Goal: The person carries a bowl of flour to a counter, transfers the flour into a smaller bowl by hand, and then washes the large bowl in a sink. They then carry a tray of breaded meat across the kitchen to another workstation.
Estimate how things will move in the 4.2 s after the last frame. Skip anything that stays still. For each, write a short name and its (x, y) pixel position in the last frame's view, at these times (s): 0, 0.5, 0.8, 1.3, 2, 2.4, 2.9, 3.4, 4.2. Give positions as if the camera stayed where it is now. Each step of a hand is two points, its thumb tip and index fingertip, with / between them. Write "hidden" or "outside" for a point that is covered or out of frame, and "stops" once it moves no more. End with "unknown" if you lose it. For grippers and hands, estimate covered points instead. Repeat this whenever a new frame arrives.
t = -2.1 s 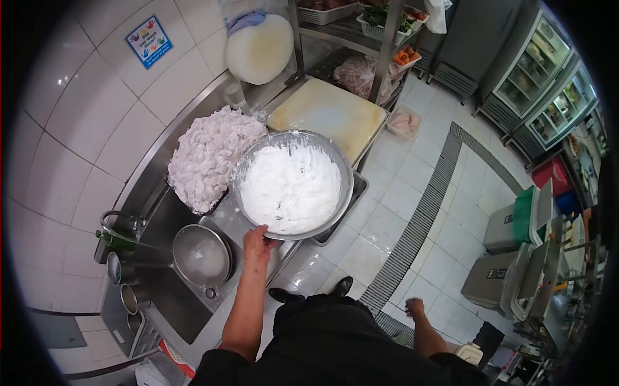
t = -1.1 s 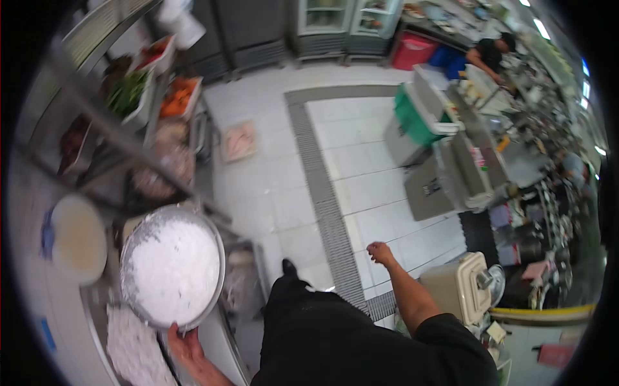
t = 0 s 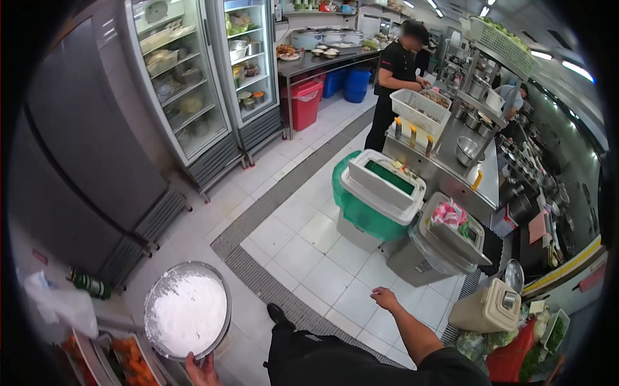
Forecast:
large metal mixing bowl: (188, 311) (201, 165) (230, 124) (251, 96) (311, 64) (328, 61) (348, 57) (369, 55) (383, 58)
left hand: (189, 353)/(189, 348) (184, 189)/(187, 192) (209, 139)/(211, 143) (235, 103)/(235, 108) (296, 66)/(296, 68) (315, 60)/(315, 64) (336, 56)/(337, 58) (358, 52)/(358, 53) (376, 56)/(376, 58)
right hand: (372, 294)/(375, 290) (327, 216)/(329, 218) (312, 171)/(312, 174) (306, 115)/(306, 118) (327, 134)/(326, 137) (350, 98)/(349, 100) (361, 98)/(361, 100) (366, 97)/(366, 98) (400, 83)/(400, 85)

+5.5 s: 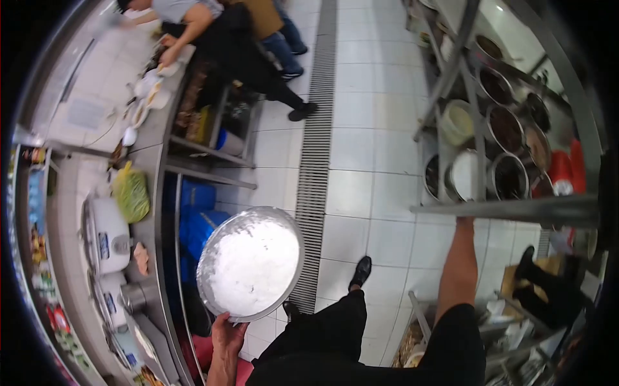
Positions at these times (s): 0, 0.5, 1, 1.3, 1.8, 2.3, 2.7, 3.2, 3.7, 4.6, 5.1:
large metal mixing bowl: (251, 263) (201, 274) (133, 316) (121, 338) (117, 343) (105, 327) (108, 328) (105, 326) stops
small steel flour pot: (466, 177) (495, 248) (273, 268) (132, 285) (139, 301) stops
left hand: (226, 314)/(229, 303) (191, 323)/(199, 314) (143, 354)/(146, 347) (136, 371)/(137, 366) (131, 370)/(133, 370) (116, 354)/(116, 353) (117, 353)/(118, 352) (117, 351)/(118, 349) (111, 351)/(113, 349) (108, 345)/(107, 343) (106, 343)/(104, 342)
right hand: (471, 199)/(470, 195) (489, 266)/(489, 267) (302, 287)/(306, 284) (146, 278)/(151, 280) (140, 284)/(144, 283) (98, 318)/(94, 313) (122, 337)/(121, 335) (121, 347)/(119, 344) (111, 321)/(109, 315) (127, 309)/(128, 312) (130, 316)/(129, 311)

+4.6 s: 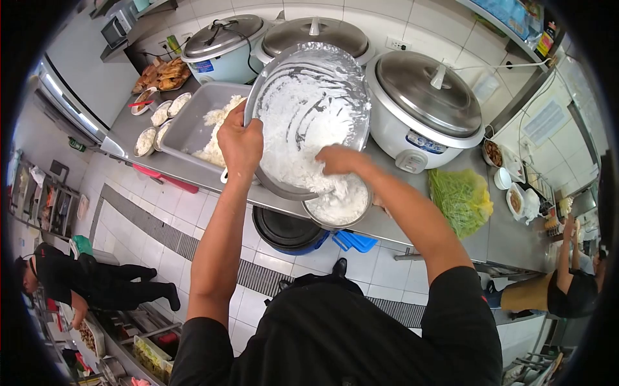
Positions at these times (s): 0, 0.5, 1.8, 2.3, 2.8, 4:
left hand: (254, 122)/(256, 109) (259, 120)/(259, 106) (259, 122)/(262, 116) (263, 121)/(267, 113) (263, 123)/(268, 115) (264, 127)/(267, 123)
right hand: (327, 167)/(318, 156) (311, 162)/(315, 149) (318, 150)/(319, 137) (319, 179)/(316, 163) (310, 154)/(317, 144) (313, 181)/(309, 167)

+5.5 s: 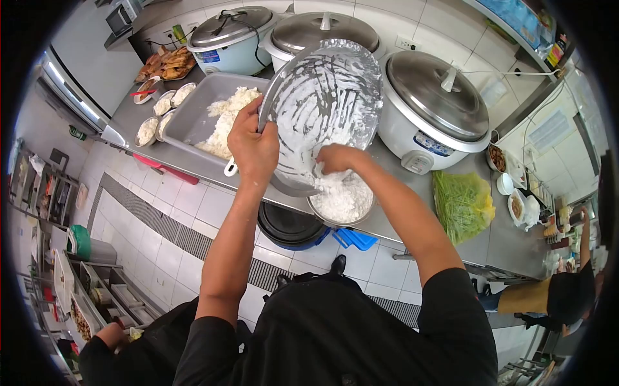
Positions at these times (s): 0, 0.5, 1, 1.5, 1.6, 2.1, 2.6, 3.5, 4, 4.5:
large metal mixing bowl: (319, 117) (318, 116) (318, 115) (324, 115) (321, 115) (319, 135) (364, 188) (450, 314) (378, 375) outside
small steel flour pot: (342, 199) (342, 199) (342, 199) (342, 199) (342, 199) (342, 199) (342, 199) (342, 199) (343, 164) (400, 269)
left hand: (268, 124)/(272, 121) (266, 122)/(270, 120) (264, 123)/(269, 119) (274, 121)/(277, 112) (269, 122)/(272, 113) (263, 136)/(267, 127) (311, 171)/(318, 163) (406, 265)/(402, 260) (318, 158)/(317, 157) (379, 238)/(381, 238)
right hand: (321, 170)/(318, 162) (326, 173)/(322, 165) (330, 179)/(326, 169) (365, 184)/(363, 173) (366, 184)/(364, 174) (333, 132)/(338, 122) (371, 167)/(378, 155) (448, 354)/(444, 348) outside outside

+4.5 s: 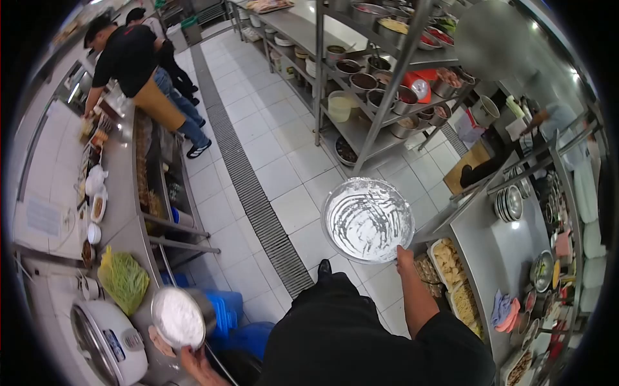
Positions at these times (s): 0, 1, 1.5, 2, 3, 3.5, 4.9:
large metal mixing bowl: (368, 220) (388, 228) (379, 241) (367, 280) outside outside outside
small steel flour pot: (182, 317) (355, 118) (375, 123) (375, 123) (375, 123) (375, 123) hidden
left hand: (185, 344)/(187, 337) (348, 125)/(348, 128) (361, 139)/(359, 138) (337, 179)/(334, 178) (386, 251)/(379, 250) (384, 314)/(377, 311) outside
right hand: (397, 246)/(396, 247) (384, 266)/(383, 264) (362, 272)/(361, 270) (332, 303)/(333, 300) outside outside outside

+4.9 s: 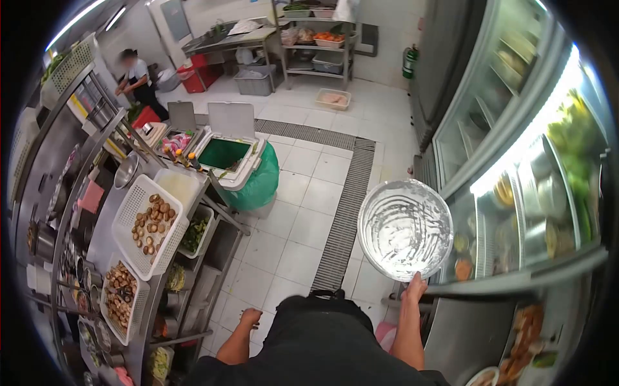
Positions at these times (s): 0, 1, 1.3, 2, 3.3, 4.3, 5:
large metal mixing bowl: (405, 230) (372, 93) (337, 70) (270, 38) (209, 36) (217, 47) (211, 37)
left hand: (261, 313)/(260, 315) (281, 97)/(281, 102) (266, 95)/(266, 98) (231, 64)/(232, 67) (178, 74)/(179, 76) (199, 42)/(200, 43) (217, 29)/(218, 30)
right hand: (417, 272)/(415, 272) (386, 114)/(386, 120) (352, 82)/(353, 87) (285, 43)/(285, 45) (217, 38)/(217, 40) (219, 48)/(220, 50) (218, 30)/(217, 30)

